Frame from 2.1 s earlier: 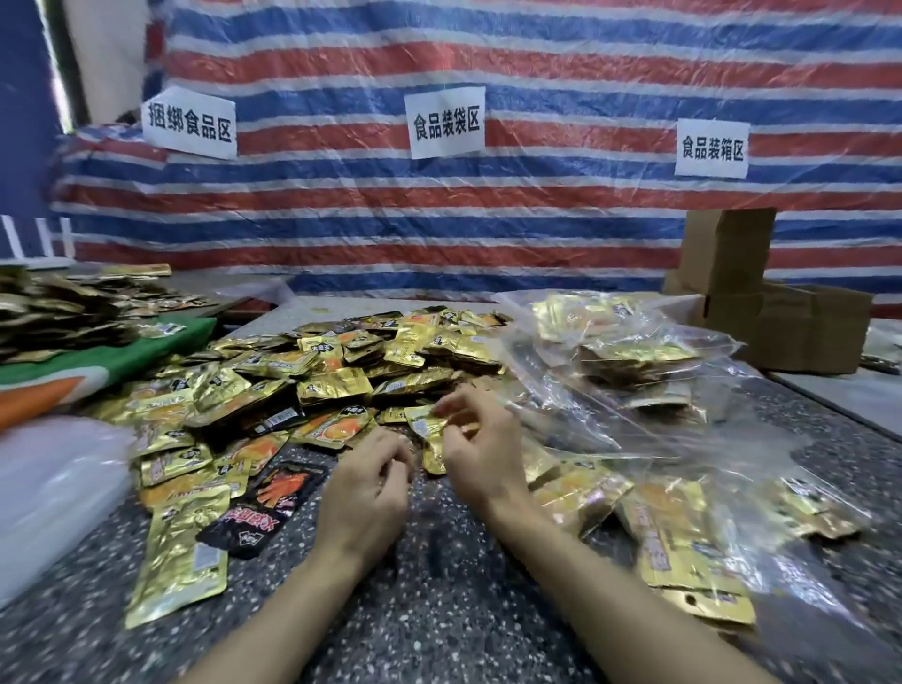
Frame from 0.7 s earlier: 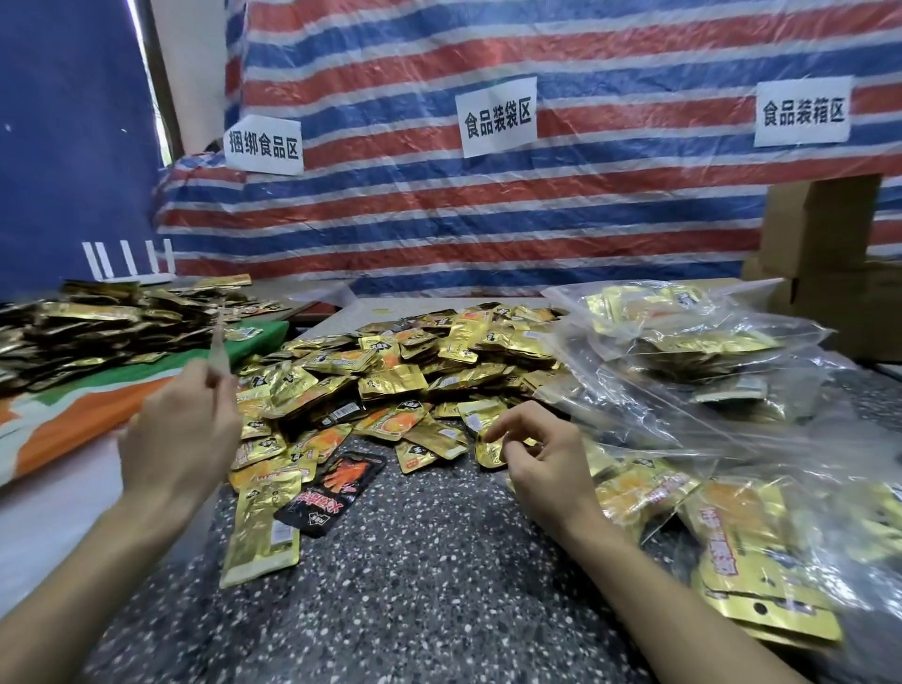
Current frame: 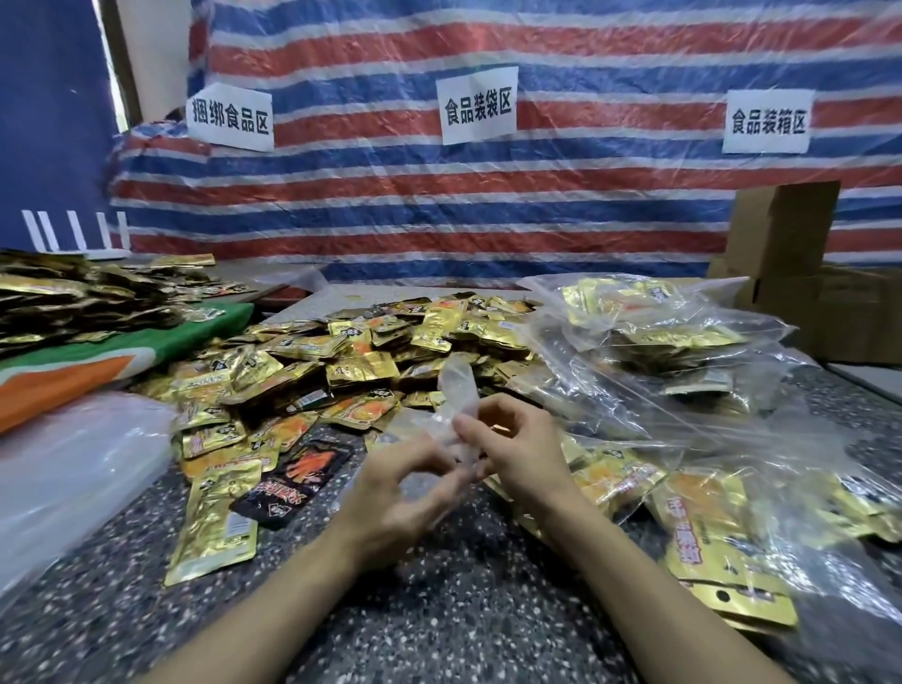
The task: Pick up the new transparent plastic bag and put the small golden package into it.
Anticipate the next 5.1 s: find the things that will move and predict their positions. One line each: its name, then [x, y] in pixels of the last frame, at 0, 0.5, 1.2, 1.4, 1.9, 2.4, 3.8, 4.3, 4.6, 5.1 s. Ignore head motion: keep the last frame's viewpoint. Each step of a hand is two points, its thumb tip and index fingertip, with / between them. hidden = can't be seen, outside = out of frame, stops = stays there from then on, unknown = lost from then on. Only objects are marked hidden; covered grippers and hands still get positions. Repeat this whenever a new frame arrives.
transparent zip bag: [434, 430] [432, 496] [434, 470] [411, 452] [411, 466] [413, 478] [423, 433] [400, 452] [407, 474] [394, 461]
banded golden snack packets: hidden hidden hidden hidden hidden hidden [447, 327] [451, 313] [449, 343] [480, 372]
left hand: [466, 475]/[462, 487] [436, 424]/[437, 464] [424, 436]/[414, 454] [372, 419]/[359, 434] [395, 439]/[388, 428] [406, 451]/[395, 430] [423, 338]/[418, 345] [417, 317]/[420, 330] [419, 351]/[414, 363] [447, 413]/[436, 413]
right hand: [456, 420]/[457, 421] [431, 469]/[443, 476] [462, 425]/[468, 450] [491, 414]/[499, 444] [457, 459]/[436, 467] [464, 469]/[447, 473] [485, 433]/[473, 440] [465, 434]/[458, 436] [465, 426]/[460, 415] [454, 421]/[474, 422]

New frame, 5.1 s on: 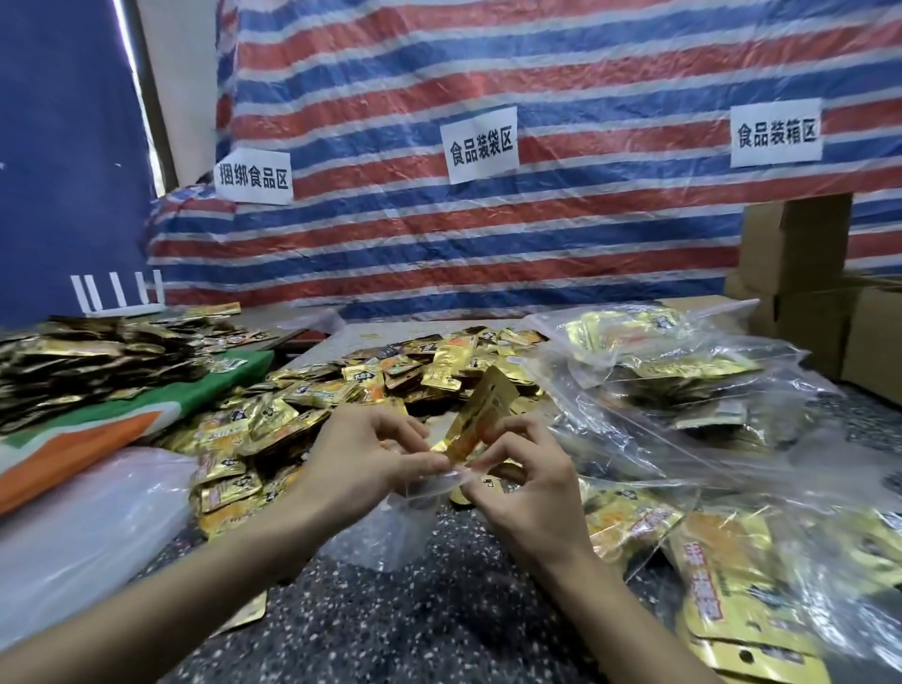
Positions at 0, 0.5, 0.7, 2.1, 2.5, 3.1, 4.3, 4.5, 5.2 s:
transparent zip bag: [395, 515] [427, 461] [433, 462] hidden [443, 455] [439, 485] [424, 478] [395, 464] [402, 504]
banded golden snack packets: [476, 420] [427, 508] [442, 510] hidden [444, 506] [443, 524] [416, 515] [399, 503] [370, 604]
banded golden snack packets: hidden hidden hidden hidden [362, 359] [419, 348] [429, 483] [408, 485] [426, 550]
left hand: [446, 464]/[434, 464] [390, 381]/[414, 369] [392, 365]/[406, 343] unknown
right hand: [455, 469]/[475, 470] [485, 435]/[489, 426] [493, 425]/[494, 416] unknown

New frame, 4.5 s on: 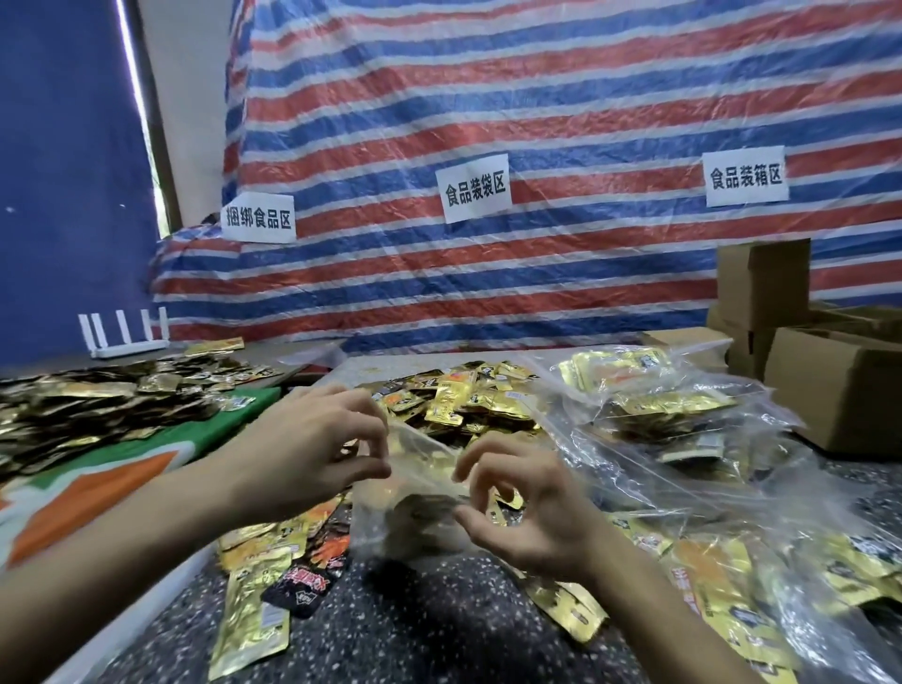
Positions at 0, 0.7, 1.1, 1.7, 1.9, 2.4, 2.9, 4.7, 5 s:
transparent zip bag: [411, 501] [413, 540] [424, 535] [420, 530] [427, 537] [426, 567] [410, 558] [421, 558] [478, 526]
banded golden snack packets: [416, 536] [394, 627] [397, 629] [398, 622] [395, 625] [404, 637] [370, 650] [409, 607] [446, 589]
banded golden snack packets: [423, 519] [440, 578] [449, 578] [448, 575] [452, 591] [451, 638] [436, 609] [418, 572] [462, 561]
left hand: [403, 469]/[386, 469] [346, 420]/[354, 427] [339, 428]/[335, 426] [333, 419]/[333, 424] [348, 420]/[349, 425] [358, 430]/[354, 438] [359, 420]/[362, 440] [405, 422]/[413, 433] [420, 409]/[428, 404]
right hand: [456, 507]/[476, 512] [496, 427]/[490, 434] [524, 426]/[504, 404] [516, 420]/[492, 381] [450, 402]/[451, 371] [360, 432]/[362, 442] [369, 424]/[375, 434] unknown

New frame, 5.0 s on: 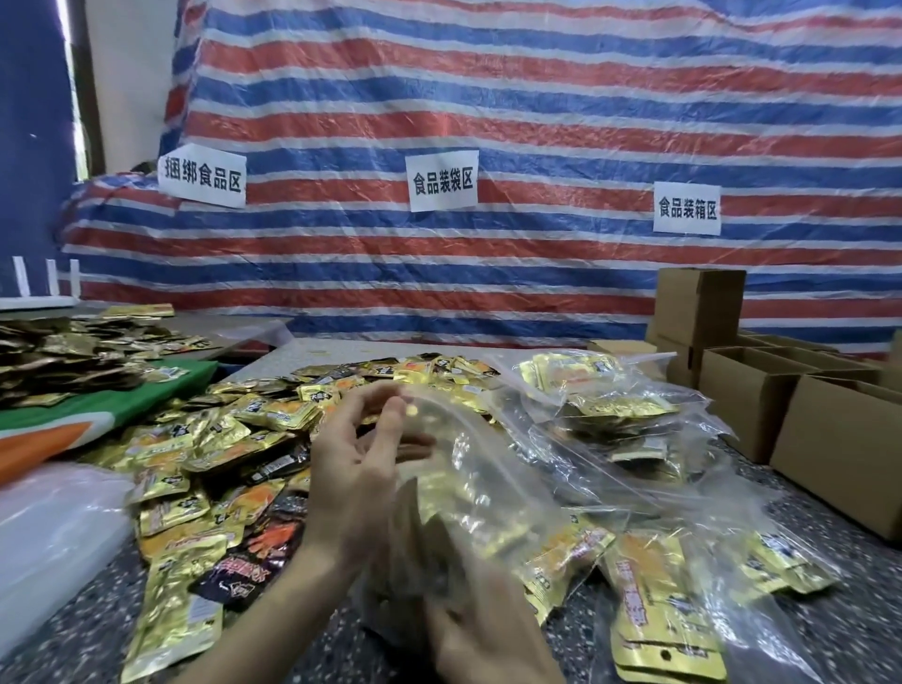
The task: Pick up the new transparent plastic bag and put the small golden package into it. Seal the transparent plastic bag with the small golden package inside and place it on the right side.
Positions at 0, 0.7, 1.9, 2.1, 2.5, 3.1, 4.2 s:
transparent zip bag: [451, 515] [611, 306] [605, 346] stops
banded golden snack packets: [411, 578] [565, 329] [569, 356] stops
banded golden snack packets: [430, 550] [570, 304] [575, 347] stops
left hand: [399, 394]/[407, 389] [401, 512]/[403, 512] [405, 512]/[407, 514] [394, 501]/[398, 506] [361, 477]/[359, 472] [60, 538]/[2, 566] [387, 501]/[398, 531]
right hand: [414, 579]/[412, 522] [571, 330]/[570, 332] [476, 377]/[472, 378] [396, 467]/[392, 485] [405, 488]/[400, 489] [404, 491]/[398, 487] [386, 510]/[398, 535]

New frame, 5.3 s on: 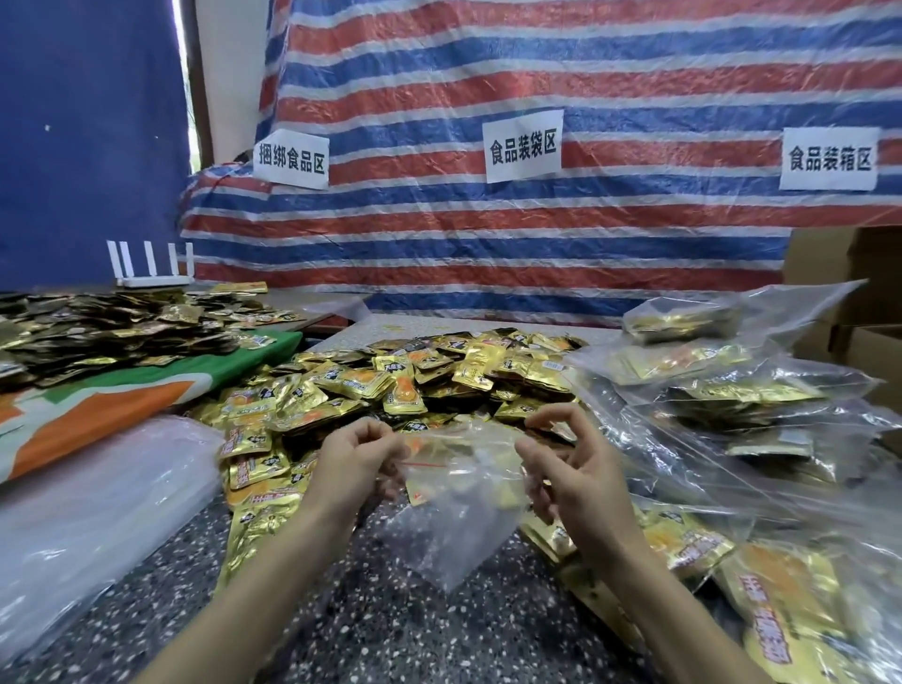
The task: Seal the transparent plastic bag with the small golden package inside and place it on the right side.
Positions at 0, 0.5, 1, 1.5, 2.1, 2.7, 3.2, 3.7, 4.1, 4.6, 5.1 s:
transparent zip bag with red line: [454, 496] [436, 494] [439, 478] [438, 488] [448, 491] [445, 456] [472, 447] [463, 443] [463, 444] [461, 474] [470, 485]
banded golden snack packets: [317, 415] [314, 413] [312, 413] [368, 331] [453, 437] [451, 499] [468, 509] [469, 501] [466, 507] [464, 517] [467, 520]
banded golden snack packets: hidden hidden hidden hidden hidden hidden hidden hidden [338, 363] [493, 316] [487, 432]
left hand: [402, 451]/[395, 454] [411, 434]/[422, 420] [292, 427]/[296, 407] [356, 276]/[344, 270] [467, 397]/[453, 391] [405, 373]/[428, 362] [311, 452]/[312, 444] [303, 436]/[322, 410] [317, 365]/[335, 348] [440, 296]/[486, 285] [478, 407]/[453, 432]
right hand: [513, 444]/[520, 421] [485, 493]/[483, 492] [486, 475]/[480, 469] [479, 476]/[477, 469] [498, 446]/[491, 432] [509, 438]/[504, 420] [532, 427]/[535, 404] [524, 438]/[521, 414] [515, 444]/[514, 419] [519, 440]/[515, 420] [522, 433]/[532, 419]

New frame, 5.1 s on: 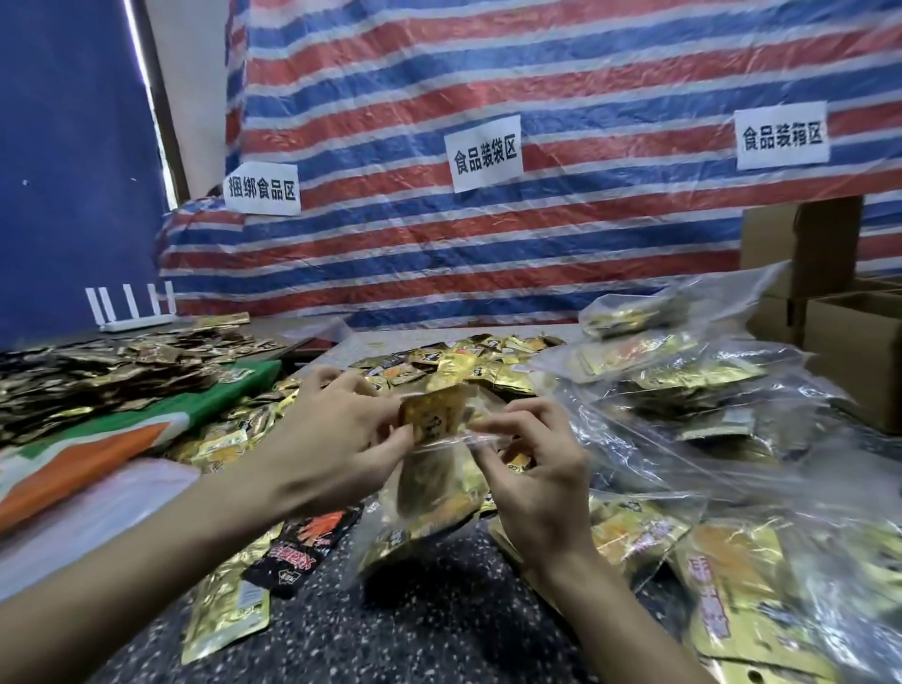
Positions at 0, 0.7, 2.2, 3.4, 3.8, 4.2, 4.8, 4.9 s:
transparent zip bag with red line: [423, 496] [366, 495] [430, 529] [405, 564] [411, 548] [416, 548] [398, 523] [399, 519]
banded golden snack packets: [420, 530] [361, 554] [422, 656] [395, 681] [400, 674] [407, 668] [396, 645] [398, 637]
banded golden snack packets: [431, 444] [387, 499] [432, 603] [413, 626] [420, 623] [424, 617] [412, 597] [412, 590]
left hand: [417, 422]/[402, 447] [350, 435]/[349, 433] [320, 403]/[329, 403] [339, 410]/[327, 412] [334, 415]/[335, 414] [327, 405]/[327, 401] [283, 418]/[282, 423] [266, 433]/[266, 443]
right hand: [470, 441]/[477, 427] [421, 459]/[458, 454] [549, 397]/[527, 375] [338, 404]/[339, 418] [386, 413]/[397, 423] [492, 416]/[499, 427] [574, 429]/[587, 440] [529, 509]/[549, 487]

